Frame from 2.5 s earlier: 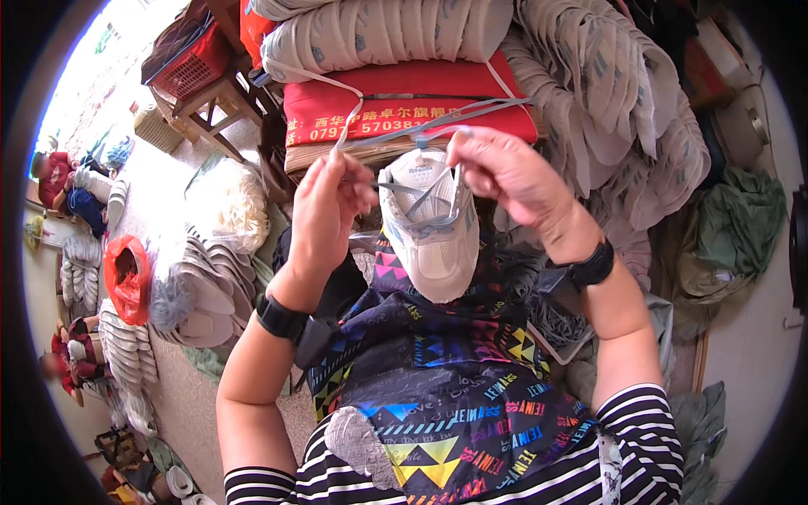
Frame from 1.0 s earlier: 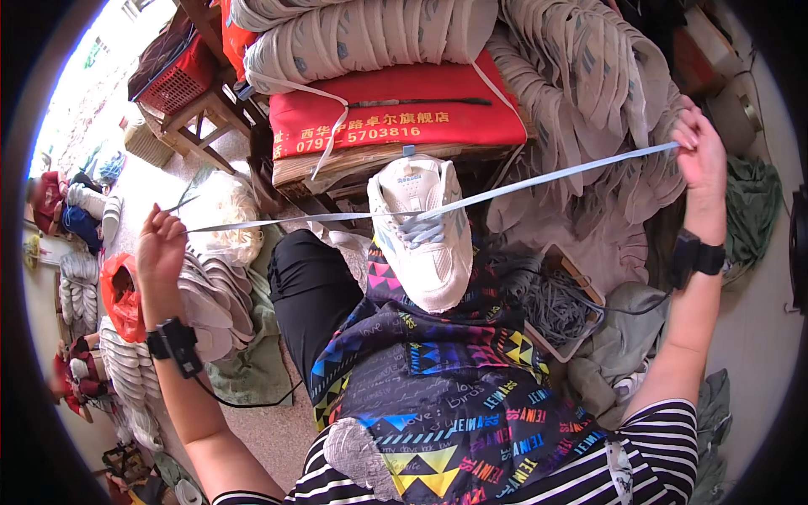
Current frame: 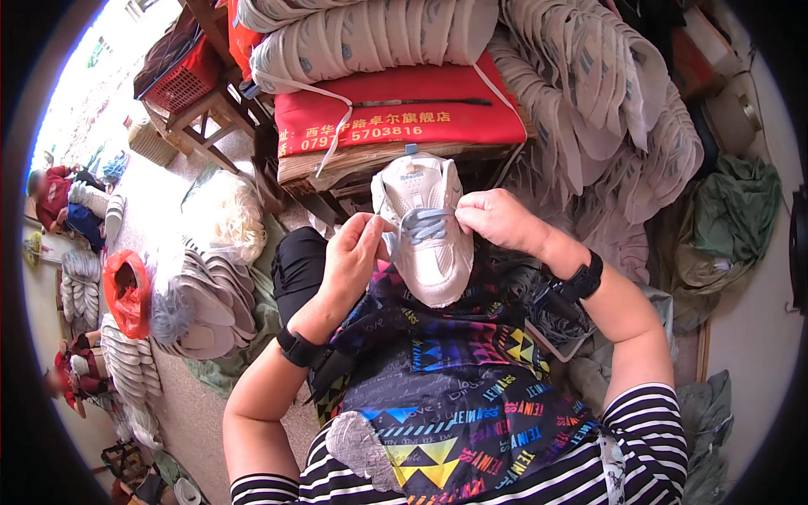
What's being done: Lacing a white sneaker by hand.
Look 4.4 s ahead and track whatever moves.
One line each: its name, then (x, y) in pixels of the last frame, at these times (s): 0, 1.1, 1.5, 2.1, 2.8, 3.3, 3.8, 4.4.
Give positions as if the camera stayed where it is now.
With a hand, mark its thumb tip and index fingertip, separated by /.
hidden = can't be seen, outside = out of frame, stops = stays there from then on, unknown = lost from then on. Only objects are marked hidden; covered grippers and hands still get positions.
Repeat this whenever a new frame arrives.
light blue shoelace: (424, 223) (420, 224) (422, 223) (424, 223) (411, 224) (402, 223) (395, 226) (394, 227)
left hand: (377, 219)/(390, 229) (384, 231)/(371, 245) (385, 219)/(378, 198) (406, 206)/(398, 207) (347, 201)/(357, 195) (353, 223)/(363, 216) (354, 232)/(363, 224) (372, 239)/(377, 229)
right hand: (460, 211)/(467, 224) (453, 216)/(464, 215) (456, 197)/(442, 177) (429, 197)/(442, 196) (436, 192)/(430, 183) (436, 198)/(428, 180) (414, 193)/(410, 179) (409, 196)/(401, 182)

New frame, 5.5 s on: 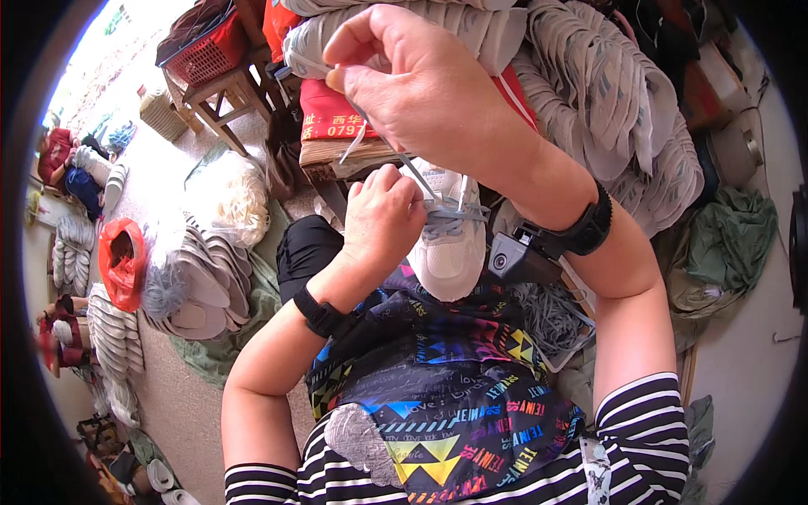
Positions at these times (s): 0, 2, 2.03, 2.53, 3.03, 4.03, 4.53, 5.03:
left hand: (415, 203)/(411, 201) (399, 204)/(398, 188) (391, 208)/(390, 191) (391, 242)/(389, 233) (411, 218)/(410, 208) (398, 187)/(397, 180) (389, 185)/(389, 170) (411, 201)/(411, 188)
right hand: (337, 72)/(339, 60) (480, 185)/(484, 178) (490, 179)/(494, 171) (502, 168)/(505, 167) (697, 185)/(702, 192) (459, 200)/(465, 191) (464, 192)/(463, 181) (462, 204)/(463, 206)

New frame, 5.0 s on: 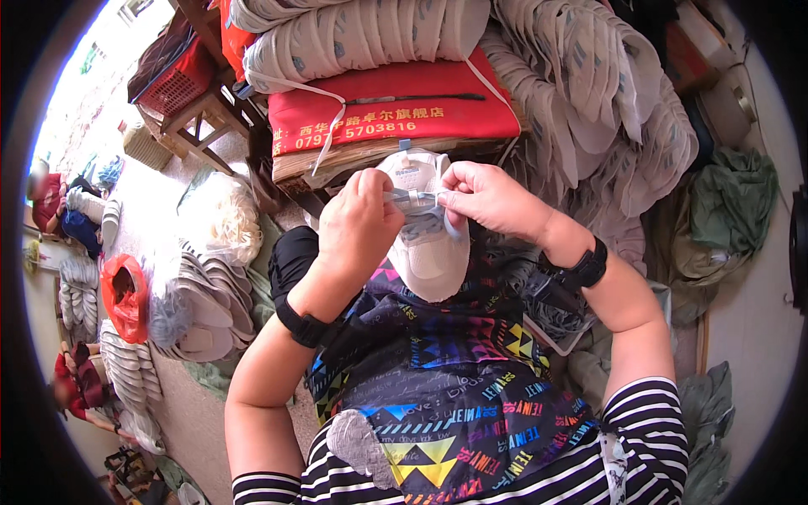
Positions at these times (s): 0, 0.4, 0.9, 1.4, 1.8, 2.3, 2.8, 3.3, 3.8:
left hand: (388, 203)/(386, 189) (395, 207)/(398, 197) (388, 235)/(407, 212) (399, 199)/(395, 181) (330, 181)/(327, 178) (319, 195)/(315, 192) (328, 202)/(323, 198) (351, 213)/(338, 221) (329, 193)/(321, 175)
right hand: (441, 198)/(443, 200) (437, 193)/(441, 217) (472, 193)/(477, 186) (453, 232)/(462, 220) (470, 201)/(469, 193) (450, 221)/(456, 214) (465, 210)/(454, 198) (446, 192)/(438, 183) (446, 197)/(444, 184)

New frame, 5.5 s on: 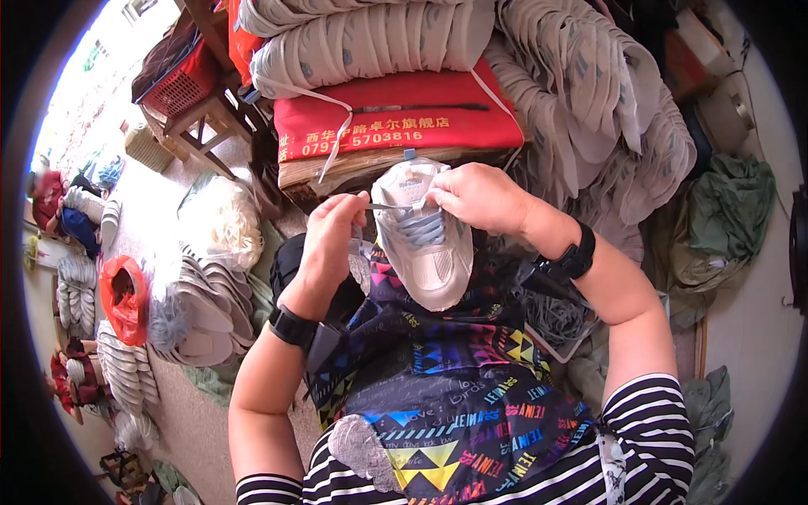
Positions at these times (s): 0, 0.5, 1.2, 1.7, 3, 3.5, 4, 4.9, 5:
left hand: (361, 189)/(365, 212) (385, 218)/(389, 232) (389, 227)/(397, 248) (380, 207)/(373, 211) (358, 213)/(340, 225) (356, 213)/(364, 234) (194, 229)/(204, 209) (343, 204)/(352, 195) (360, 205)/(369, 202)
right hand: (434, 199)/(439, 199) (435, 197)/(427, 201) (418, 199)/(418, 203) (436, 206)/(433, 202) (425, 215)/(441, 214) (454, 207)/(456, 213) (560, 140)/(551, 134) (484, 189)/(478, 184) (458, 198)/(454, 195)

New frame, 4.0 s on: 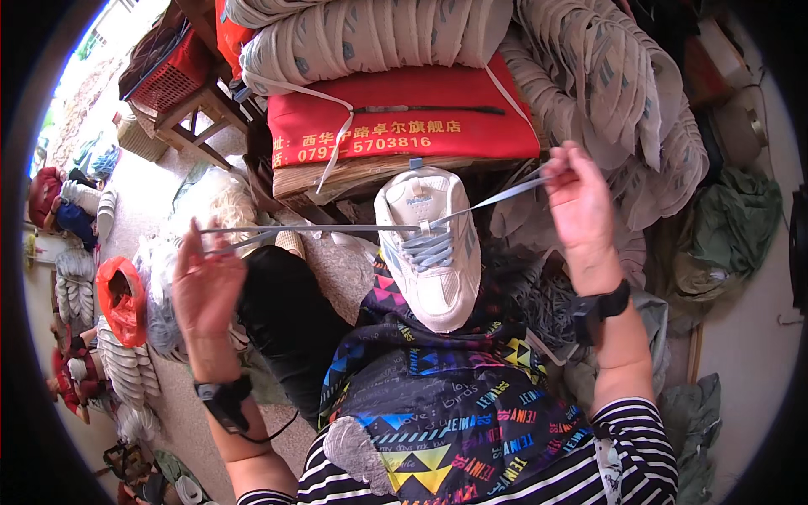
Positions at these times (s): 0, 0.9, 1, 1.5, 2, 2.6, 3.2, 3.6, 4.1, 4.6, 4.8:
left hand: (187, 241)/(195, 219) (344, 216)/(354, 205) (362, 218)/(372, 212) (387, 241)/(388, 250) (389, 242)/(387, 231) (394, 238)/(395, 235) (365, 126)/(403, 132) (300, 153)/(327, 139) (317, 207)/(325, 193) (350, 208)/(358, 211) (344, 216)/(351, 217)
right hand: (579, 153)/(570, 145) (496, 201)/(490, 195) (467, 211)/(464, 207) (462, 224)/(466, 217) (464, 218)/(456, 206) (457, 227)/(462, 218) (463, 119)/(444, 108) (450, 151)/(433, 158) (509, 153)/(499, 160) (471, 209)/(476, 210) (468, 212)/(477, 211)

